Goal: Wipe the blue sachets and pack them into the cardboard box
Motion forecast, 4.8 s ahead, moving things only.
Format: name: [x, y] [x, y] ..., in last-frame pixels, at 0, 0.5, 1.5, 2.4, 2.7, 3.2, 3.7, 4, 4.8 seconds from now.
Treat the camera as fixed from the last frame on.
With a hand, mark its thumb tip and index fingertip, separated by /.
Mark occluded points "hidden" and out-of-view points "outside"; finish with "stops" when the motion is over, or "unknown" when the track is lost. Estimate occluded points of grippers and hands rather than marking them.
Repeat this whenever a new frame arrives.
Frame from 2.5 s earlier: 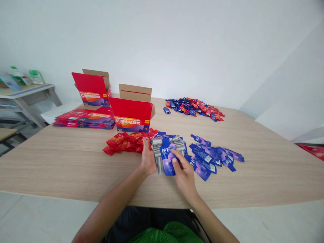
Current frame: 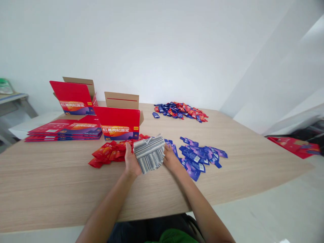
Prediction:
grey striped cloth: [150, 154] [156, 159] [157, 170] [155, 165] [158, 158] [162, 159] stops
blue sachet: [191, 170] [185, 166] [157, 149] [155, 154] [152, 163] [151, 172] [150, 162] [148, 165] [145, 171]
left hand: [128, 143]/[148, 138] [133, 145]/[156, 143] [143, 149]/[164, 148] [138, 149]/[164, 147] [133, 148]/[159, 144] [136, 146]/[162, 146] [138, 146]/[161, 146] [137, 146]/[157, 143] [138, 151]/[157, 146]
right hand: [162, 153]/[157, 144] [185, 171]/[186, 159] [161, 154]/[157, 147] [140, 189]/[153, 157] [143, 195]/[150, 167] [139, 199]/[146, 164] [136, 190]/[145, 156] [134, 183]/[143, 151] [144, 182]/[143, 161]

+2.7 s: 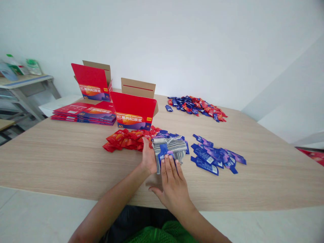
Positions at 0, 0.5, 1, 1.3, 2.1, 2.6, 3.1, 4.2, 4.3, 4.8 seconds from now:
grey striped cloth: [170, 152] [174, 154] [173, 153] [174, 152] [174, 155] [178, 152] [179, 156] [170, 165] [170, 167] [171, 162]
blue sachet: [165, 157] [163, 166] [164, 155] [161, 158] [158, 163] [161, 149] [161, 149] [178, 148] [178, 149] [184, 143]
left hand: [145, 138]/[172, 138] [148, 137]/[175, 141] [150, 137]/[174, 141] [149, 137]/[170, 137] [149, 142]/[169, 140] [148, 143]/[167, 139] [151, 143]/[170, 140] [152, 141]/[181, 147] stops
right hand: [150, 184]/[161, 159] [147, 187]/[157, 156] [145, 179]/[156, 148] [143, 172]/[155, 143] [153, 173]/[155, 152] [158, 156]/[161, 140] [161, 156]/[160, 140] [175, 150]/[178, 138] [175, 150]/[179, 139] [179, 148]/[186, 137]

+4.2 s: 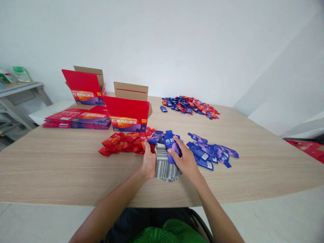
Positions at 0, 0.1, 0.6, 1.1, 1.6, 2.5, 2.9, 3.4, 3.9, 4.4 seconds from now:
grey striped cloth: [166, 164] [166, 166] [167, 162] [171, 150] [162, 150] [162, 154] [169, 160] [165, 164] [171, 153] [167, 152]
blue sachet: [172, 147] [172, 148] [177, 142] [154, 149] [160, 173] hidden hidden hidden hidden hidden
blue sachet: [199, 151] [199, 151] [199, 151] [199, 151] [199, 151] [196, 149] [200, 152] [168, 151] [155, 148] [159, 163]
left hand: [148, 143]/[176, 146] [149, 142]/[176, 146] [147, 144]/[174, 146] [142, 143]/[160, 139] [137, 139]/[163, 136] [139, 134]/[162, 134] [148, 139]/[171, 143] [152, 143]/[172, 145] [144, 143]/[164, 140] [142, 142]/[166, 139]
right hand: [170, 149]/[173, 137] [170, 150]/[174, 139] [174, 147]/[180, 136] [153, 163]/[156, 146] [169, 176]/[161, 168] [196, 149]/[197, 145] [197, 151]/[201, 150] [165, 153]/[163, 147] [154, 162]/[151, 148] [162, 178]/[156, 160]

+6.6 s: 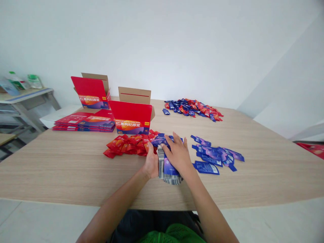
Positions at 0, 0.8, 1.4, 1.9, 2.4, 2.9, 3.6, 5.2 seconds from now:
grey striped cloth: [166, 166] [168, 170] [169, 166] [175, 154] [173, 154] [175, 170] [164, 161] [164, 155]
blue sachet: [171, 162] [173, 157] [176, 149] [159, 150] [161, 156] [161, 145] [170, 161] [167, 162]
left hand: [151, 143]/[174, 144] [153, 144]/[177, 146] [153, 147]/[178, 148] [146, 145]/[168, 143] [146, 145]/[169, 145] [152, 145]/[173, 144] [146, 143]/[174, 144] [144, 142]/[171, 142]
right hand: [163, 145]/[165, 136] [173, 155]/[171, 146] [174, 151]/[175, 140] [161, 162]/[157, 148] [163, 171]/[160, 157] [161, 152]/[162, 140] [156, 177]/[165, 152] [160, 176]/[162, 152]

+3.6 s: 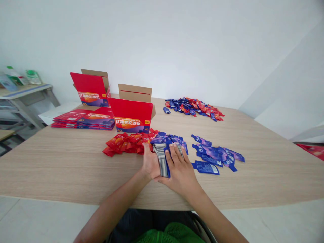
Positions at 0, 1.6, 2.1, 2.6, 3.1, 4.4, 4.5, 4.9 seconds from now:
grey striped cloth: [164, 161] [164, 154] [154, 141] [157, 145] [161, 149] [172, 160] [166, 162] [173, 152]
blue sachet: [171, 161] [167, 161] [173, 151] [178, 143] hidden hidden hidden hidden
blue sachet: [202, 141] [202, 141] [202, 141] [202, 141] [200, 139] [184, 144] [170, 147] [163, 146]
left hand: [146, 142]/[174, 144] [144, 141]/[172, 141] [131, 136]/[152, 130] [134, 136]/[155, 131] [139, 136]/[162, 134] [152, 142]/[176, 144] [151, 142]/[174, 144] [146, 143]/[170, 142]

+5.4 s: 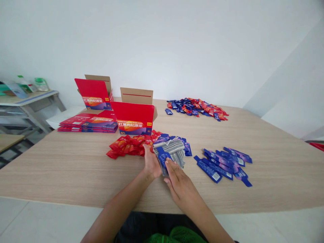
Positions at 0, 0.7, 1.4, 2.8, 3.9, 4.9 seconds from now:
grey striped cloth: [172, 155] [178, 154] [177, 155] [167, 163] stops
blue sachet: [165, 161] [162, 159] [165, 166] [172, 146] [169, 146] [173, 145]
left hand: [145, 145]/[170, 142] [148, 145]/[170, 144] [152, 144]/[176, 146] [150, 145]/[173, 144] [151, 145]/[175, 144] [151, 146]/[175, 146]
right hand: [166, 178]/[164, 160] [152, 176]/[157, 151] [153, 184]/[160, 154] [166, 145]/[175, 134] [168, 155]/[164, 147] [168, 154]/[167, 149]

